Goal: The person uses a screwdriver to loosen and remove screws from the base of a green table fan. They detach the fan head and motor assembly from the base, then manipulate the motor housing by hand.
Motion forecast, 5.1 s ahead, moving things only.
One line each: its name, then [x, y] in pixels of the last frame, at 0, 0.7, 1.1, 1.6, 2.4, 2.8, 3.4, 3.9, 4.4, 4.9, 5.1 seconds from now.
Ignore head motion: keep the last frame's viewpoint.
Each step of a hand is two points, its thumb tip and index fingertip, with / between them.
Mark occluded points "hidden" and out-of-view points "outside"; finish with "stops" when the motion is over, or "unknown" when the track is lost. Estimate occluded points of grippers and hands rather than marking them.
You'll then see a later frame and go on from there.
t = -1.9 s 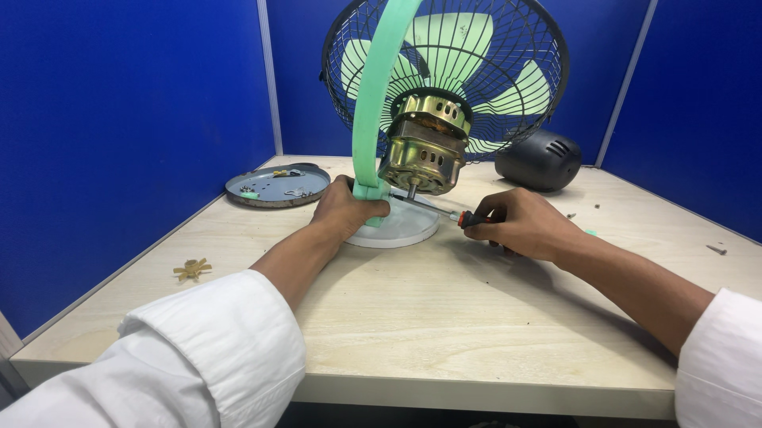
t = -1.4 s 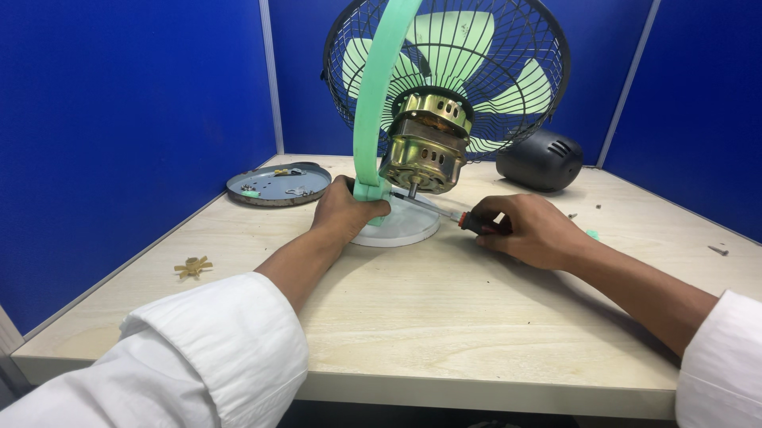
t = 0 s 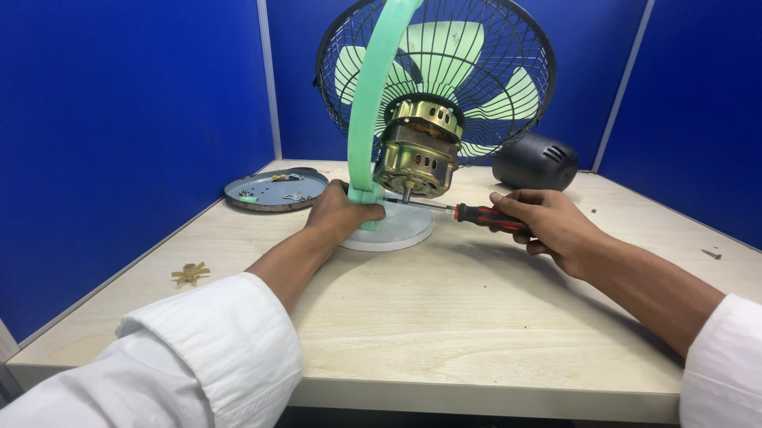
green table fan: [424, 112] [426, 111] [443, 114] [466, 121] [455, 114] [448, 112] [449, 112] [445, 113] [440, 111] stops
red and black screwdriver: [460, 213] [462, 207] [480, 204] [490, 204] [487, 203] [481, 199] [484, 200] [519, 213] [511, 233] [508, 240] [508, 240]
left hand: [384, 216]/[355, 198] [372, 228]/[364, 201] [412, 242]/[378, 209] [427, 252]/[401, 219] [403, 236]/[391, 209] [386, 231]/[379, 203] [402, 233]/[378, 202] [390, 230]/[378, 201] [392, 203]/[353, 155] [440, 88]/outside [442, 74]/[409, 10]
right hand: [496, 206]/[495, 218] [507, 201]/[508, 214] [537, 190]/[524, 209] [539, 191]/[522, 200] [540, 185]/[532, 198] [534, 179]/[532, 198] [535, 173]/[532, 203] [565, 173]/[569, 188] [549, 213]/[562, 233] [516, 185]/[531, 184] [464, 170]/[479, 161]

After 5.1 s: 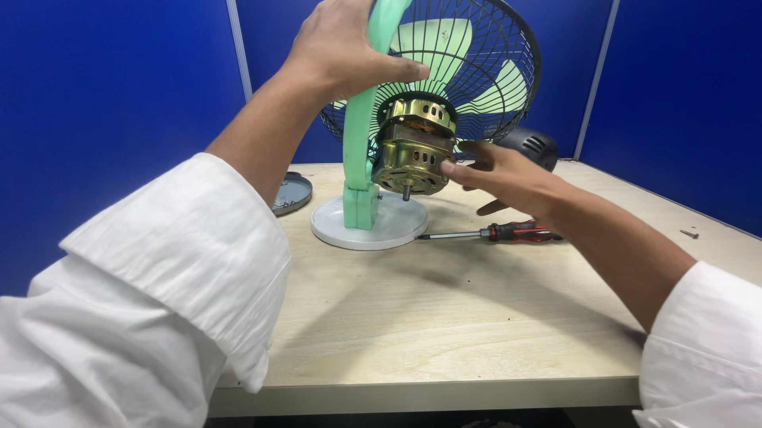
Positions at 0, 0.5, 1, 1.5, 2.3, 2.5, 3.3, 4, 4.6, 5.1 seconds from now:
green table fan: [418, 107] [442, 97] [455, 94] [450, 97] [451, 98] [452, 99] [434, 132] [420, 146] stops
small dark screw: hidden hidden hidden hidden hidden hidden hidden [305, 206] [305, 206] [316, 220]
left hand: [418, 69]/[382, 6] [382, 47]/[359, 18] [362, 43]/[341, 56] [358, 58]/[342, 45] [379, 184]/[339, 129] [377, 193]/[349, 142] [294, 106]/[291, 57] [300, 141]/[261, 92] [297, 203]/[300, 184] [308, 225]/[322, 221]
right hand: [446, 165]/[461, 155] [488, 119]/[481, 127] [522, 97]/[493, 132] [481, 129]/[485, 141] [500, 119]/[488, 147] [501, 122]/[493, 140] [482, 140]/[464, 176] [446, 160]/[453, 189] [453, 158]/[450, 191] [449, 165]/[462, 192]

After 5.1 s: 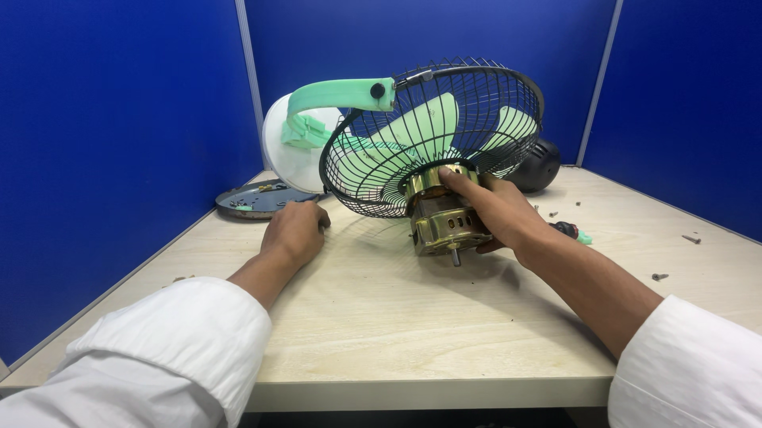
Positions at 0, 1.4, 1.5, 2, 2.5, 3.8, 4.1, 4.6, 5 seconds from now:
green table fan: [425, 155] [433, 156] [432, 156] [435, 157] [436, 156] [437, 153] [438, 151] [439, 151] [446, 149]
left hand: [313, 231]/[327, 227] [409, 232]/[410, 217] [408, 230]/[408, 217] [429, 237]/[420, 184] [429, 227]/[430, 190] [432, 240]/[433, 190] [434, 235]/[430, 206] [430, 231]/[431, 203] [432, 228]/[430, 204]
right hand: [448, 174]/[461, 199] [417, 251]/[419, 236] [422, 247]/[429, 240] [436, 252]/[445, 245] [436, 251]/[447, 244] [437, 227]/[446, 189] [436, 226]/[449, 190] [434, 225]/[444, 190] [434, 227]/[451, 191]

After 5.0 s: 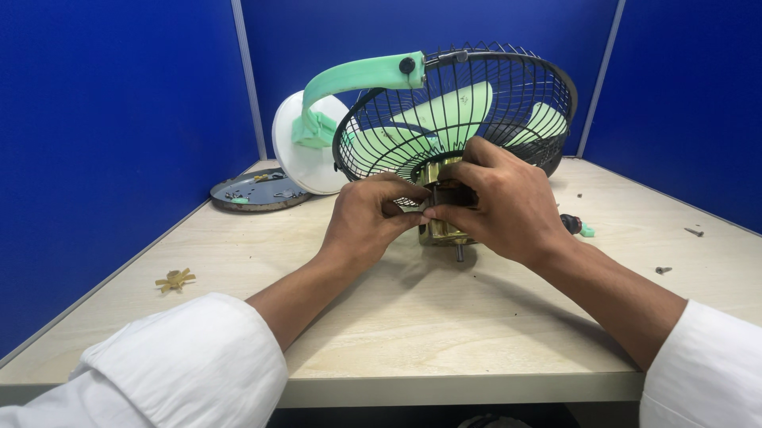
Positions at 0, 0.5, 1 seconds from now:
left hand: [428, 220]/[427, 196] [428, 220]/[424, 176] [435, 215]/[434, 181]

